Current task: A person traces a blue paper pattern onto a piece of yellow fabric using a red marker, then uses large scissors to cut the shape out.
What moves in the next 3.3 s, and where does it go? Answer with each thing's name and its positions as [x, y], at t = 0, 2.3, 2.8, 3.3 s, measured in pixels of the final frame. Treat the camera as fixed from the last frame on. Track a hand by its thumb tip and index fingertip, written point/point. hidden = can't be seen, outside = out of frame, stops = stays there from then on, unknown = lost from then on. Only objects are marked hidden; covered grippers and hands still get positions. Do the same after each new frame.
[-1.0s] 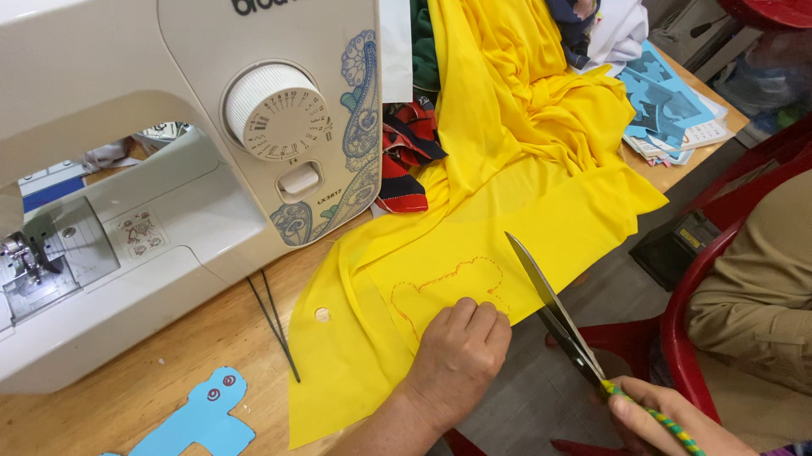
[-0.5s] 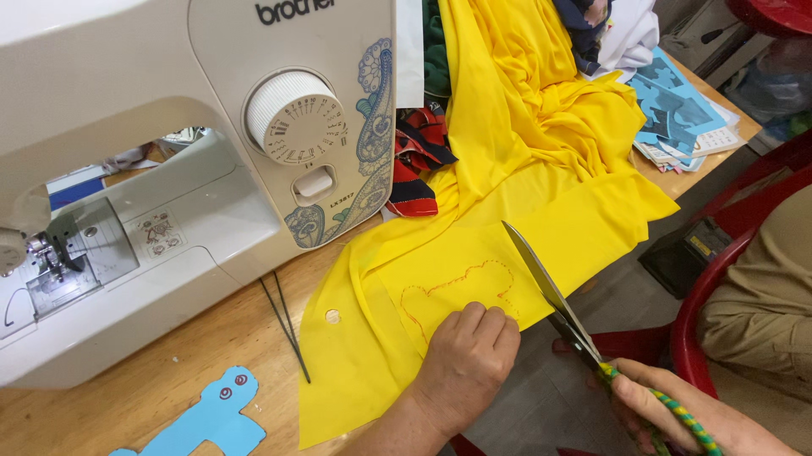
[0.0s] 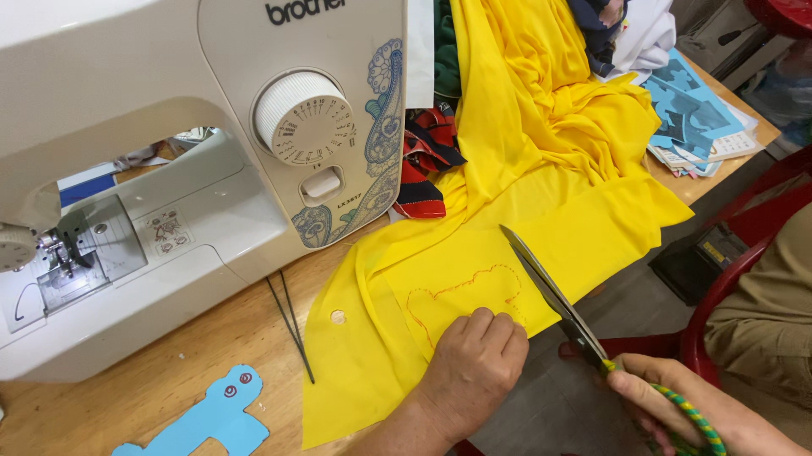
large scissors with green-yellow handles: [586, 342] outside outside [482, 447]
yellow fabric piece with red traced outline: [463, 296] [439, 338] [439, 322] [441, 321]
left hand: [505, 330]/[510, 343] [401, 417]/[372, 435] stops
right hand: [607, 376]/[615, 377] outside outside outside

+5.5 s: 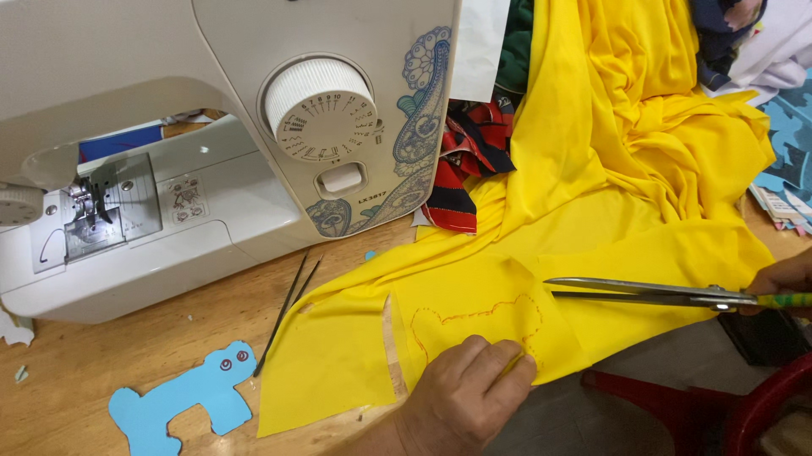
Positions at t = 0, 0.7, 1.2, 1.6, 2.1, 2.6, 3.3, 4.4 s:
large scissors with green-yellow handles: hidden [644, 274] [645, 261] [641, 261] [630, 262] [587, 258] [544, 259] [640, 278]
yellow fabric piece with red traced outline: [480, 327] [478, 327] [479, 326] [480, 325] [477, 325] [474, 329] [467, 333] [460, 363]
left hand: [525, 368]/[526, 360] [521, 366]/[520, 380] [520, 372]/[521, 382] [533, 367]/[520, 381] [529, 365]/[521, 383] [523, 365]/[519, 383] [518, 366]/[517, 384] [463, 374]/[479, 360]

